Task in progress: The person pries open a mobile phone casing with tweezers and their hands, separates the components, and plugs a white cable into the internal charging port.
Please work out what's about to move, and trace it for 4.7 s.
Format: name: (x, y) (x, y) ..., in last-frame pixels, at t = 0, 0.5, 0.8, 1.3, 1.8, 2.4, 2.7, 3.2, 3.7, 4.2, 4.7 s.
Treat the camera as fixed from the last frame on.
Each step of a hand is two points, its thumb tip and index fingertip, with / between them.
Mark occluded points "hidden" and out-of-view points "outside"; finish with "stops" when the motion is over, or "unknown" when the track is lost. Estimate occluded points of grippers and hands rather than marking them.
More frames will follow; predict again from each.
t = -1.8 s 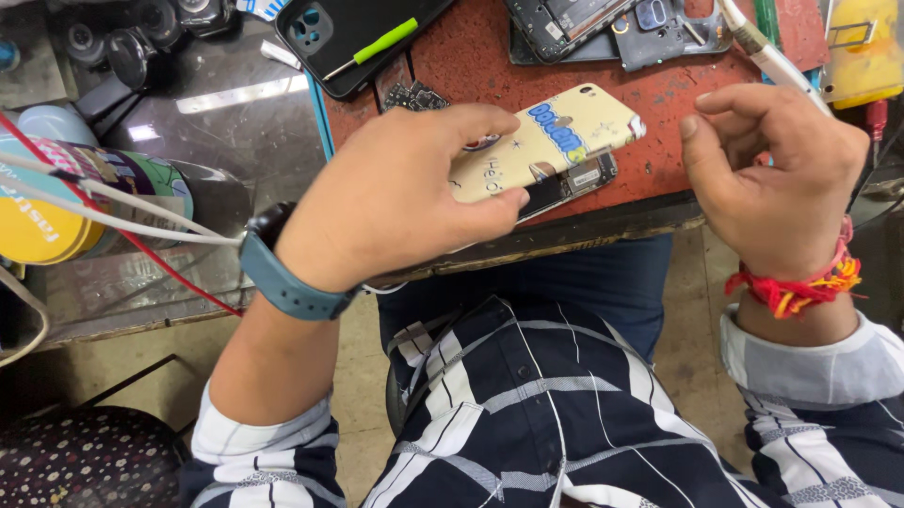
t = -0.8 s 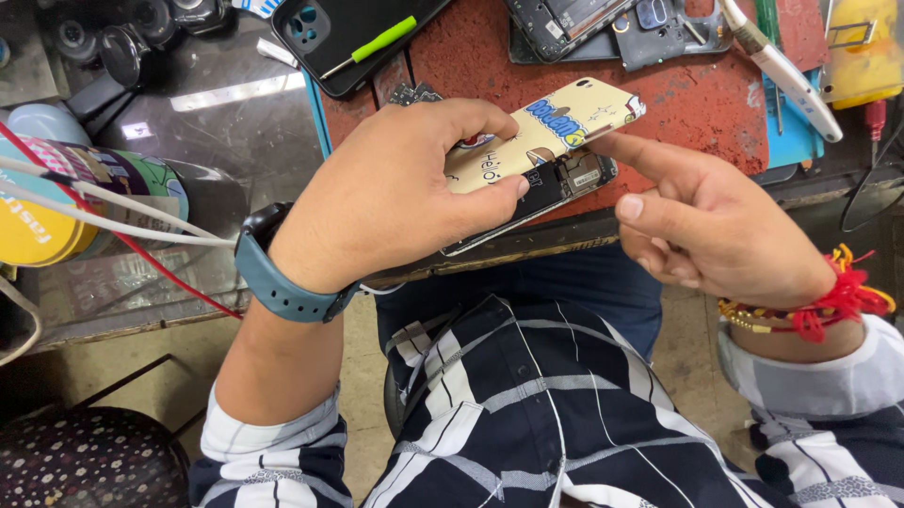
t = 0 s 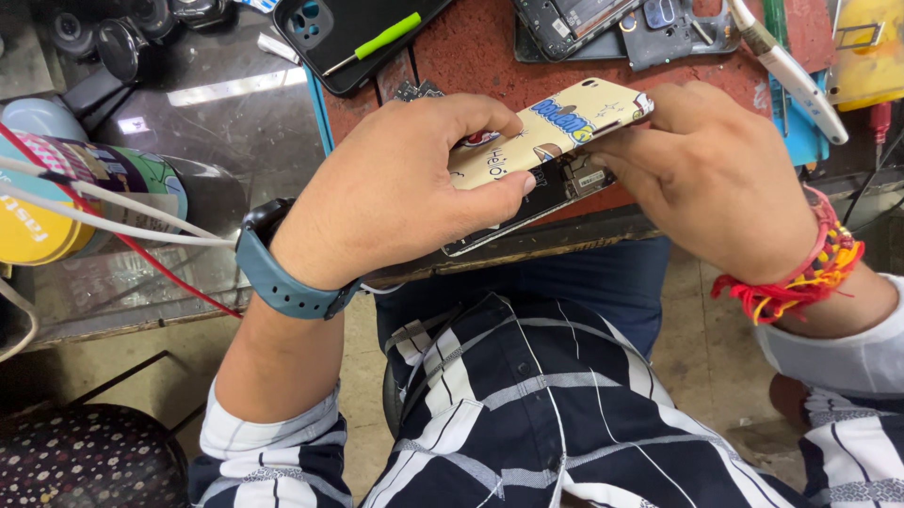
phone back cover: (548, 131) (545, 127) (536, 111) (517, 77) (441, 68) (417, 79) (406, 86) stops
left hand: (523, 185)/(511, 124) (518, 175)/(514, 133) (513, 143)/(521, 125) (464, 88)/(483, 49) (386, 56)/(399, 27) (361, 69)/(341, 25) (356, 108)/(326, 61) (525, 232)/(505, 159) (532, 234)/(521, 147) (535, 232)/(524, 131) (563, 161)/(532, 85)
right hand: (608, 161)/(598, 143) (602, 142)/(600, 119) (619, 128)/(623, 115) (632, 110)/(638, 90) (637, 110)/(644, 100) (694, 143)/(674, 132) (662, 190)/(595, 150) (613, 208)/(562, 147) (639, 177)/(561, 146) (652, 222)/(588, 171) (639, 192)/(588, 128)

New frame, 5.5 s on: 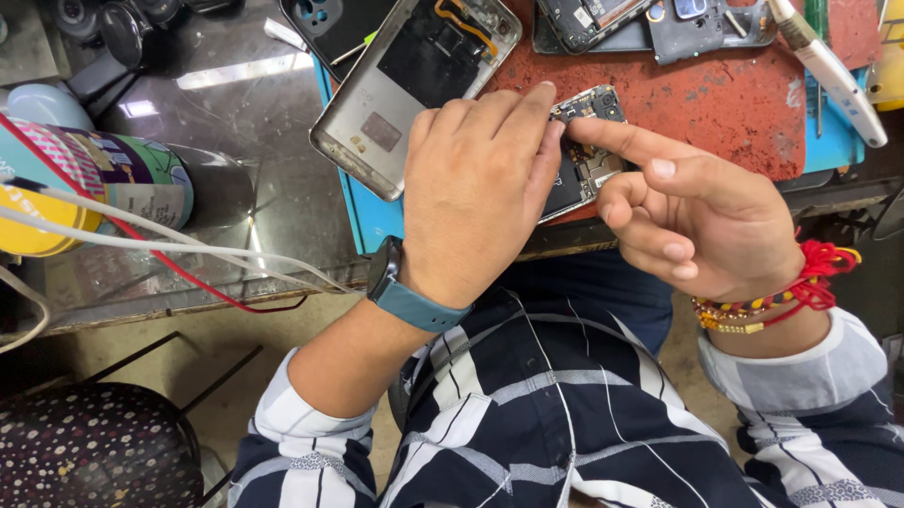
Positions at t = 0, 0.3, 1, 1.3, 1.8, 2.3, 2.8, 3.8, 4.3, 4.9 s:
phone body with exposed battery: (571, 162) (571, 162) (571, 162) (571, 162) (564, 167) (640, 182) (691, 199) (671, 214) (697, 189) (633, 211)
left hand: (558, 133)/(549, 82) (555, 164)/(568, 104) (554, 196)/(556, 127) (560, 192)/(558, 135) (546, 258)/(563, 105) (625, 264)/(608, 105) (651, 268)/(650, 128) (620, 202)/(633, 148) (622, 203)/(638, 161) (586, 217)/(599, 190)
right hand: (664, 167)/(579, 132) (658, 193)/(629, 134) (621, 197)/(628, 151) (621, 199)/(630, 155) (626, 198)/(638, 158) (629, 233)/(630, 182) (647, 225)/(668, 180) (627, 215)/(661, 171) (653, 217)/(682, 163) (643, 244)/(654, 174)

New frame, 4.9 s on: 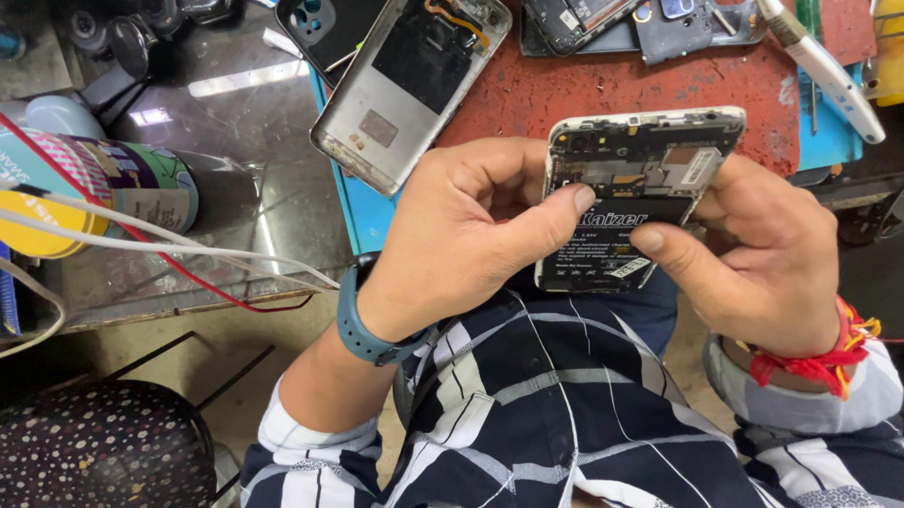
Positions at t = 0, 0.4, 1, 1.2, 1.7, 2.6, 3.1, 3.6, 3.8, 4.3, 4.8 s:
phone body with exposed battery: (629, 198) (598, 202) (598, 198) (608, 200) (578, 175) (563, 156) (569, 152) stops
white charging cable: (169, 247) (169, 247) (169, 247) (169, 247) (169, 247) (169, 247) (177, 238) (200, 244) (252, 319) (305, 356) (399, 352)
left hand: (580, 203)/(595, 177) (558, 197)/(570, 196) (547, 206)/(561, 182) (553, 210)/(563, 191) (526, 205)/(543, 169) (498, 270)/(521, 229) (375, 278)/(366, 272) (355, 266)/(343, 258) (381, 321)/(386, 312) (250, 379)/(272, 355) (332, 356)/(339, 342)
right hand: (642, 232)/(652, 161) (624, 225)/(621, 149) (618, 222)/(636, 151) (619, 221)/(637, 151) (628, 197)/(610, 130) (601, 212)/(574, 98) (595, 211)/(588, 135) (541, 312)/(526, 303) (504, 343)/(474, 287) (570, 320)/(551, 302) (796, 294)/(802, 273)

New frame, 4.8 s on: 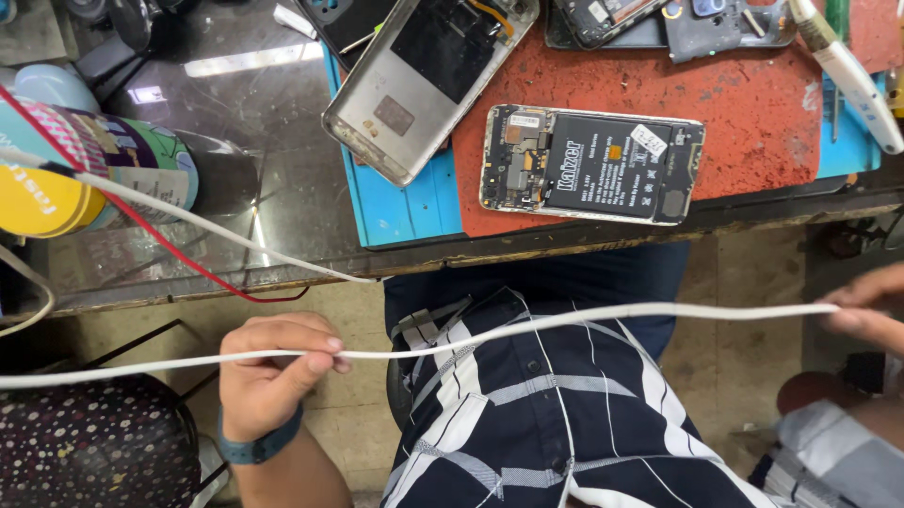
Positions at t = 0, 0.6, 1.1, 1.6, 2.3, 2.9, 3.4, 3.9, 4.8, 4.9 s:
white charging cable: (410, 353) (413, 362) (431, 275) (429, 279) (432, 285) (368, 279) (336, 273) (337, 276) (346, 283) (352, 283)
left hand: (335, 352)/(342, 338) (402, 282)/(415, 272) (538, 238)/(547, 166) (530, 235)/(533, 180) (534, 237)/(530, 170) (525, 231)/(535, 102) (526, 234)/(530, 95) (527, 231)/(529, 95) (528, 229)/(535, 100) (530, 226)/(534, 100)
right hand: (799, 312)/(805, 291) (851, 218)/(810, 224) (777, 221)/(769, 191) (752, 226)/(751, 191) (741, 226)/(752, 191) (548, 237)/(536, 173) (545, 231)/(532, 168) (553, 227)/(534, 168) stops

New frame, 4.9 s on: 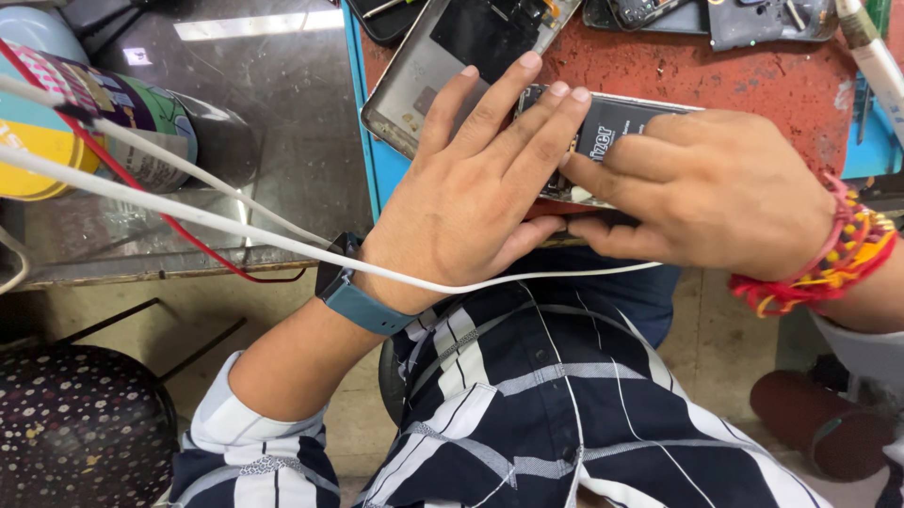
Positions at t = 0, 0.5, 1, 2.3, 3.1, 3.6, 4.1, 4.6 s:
phone body with exposed battery: (613, 135) (626, 152) (632, 152) (644, 199) (642, 189) (631, 183) (638, 170) (655, 119)
white charging cable: (417, 282) (432, 306) (453, 287) (461, 274) (483, 275) (466, 280) (471, 290) (464, 245)
left hand: (558, 223)/(579, 93) (582, 225)/(608, 162) (621, 232)/(668, 137) (629, 269)/(711, 127) (612, 239)/(698, 132) (612, 238)/(692, 131) (623, 234)/(646, 153) (570, 133)/(586, 98)
right hand: (583, 231)/(566, 165) (687, 229)/(670, 200) (760, 219)/(769, 194) (768, 236)/(775, 216) (745, 231)/(754, 208) (728, 206)/(735, 191) (682, 218)/(690, 180) (739, 142)/(745, 92)

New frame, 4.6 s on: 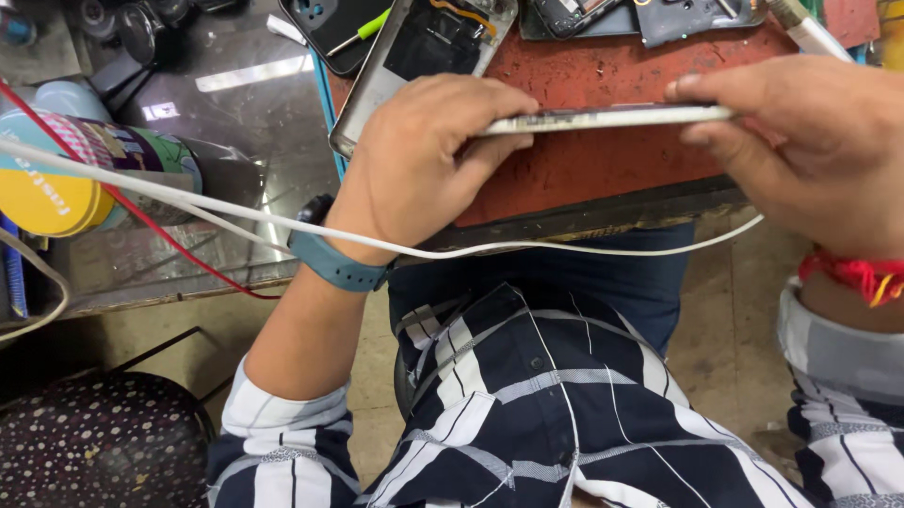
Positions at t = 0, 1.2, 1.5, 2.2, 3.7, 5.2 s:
phone body with exposed battery: (607, 119) (581, 156) (597, 119) (608, 88) (605, 92) (601, 96)
white charging cable: (438, 255) (428, 280) (434, 261) stops
left hand: (518, 141)/(526, 108) (514, 186)/(531, 148) (518, 137)/(508, 74) (526, 114)/(496, 34) (529, 115)/(494, 69) (531, 120)/(496, 69)
right hand: (691, 132)/(687, 84) (684, 164)/(679, 148) (681, 126)/(692, 96) (692, 110)/(707, 61) (729, 95)/(744, 87) (743, 92)/(743, 73)

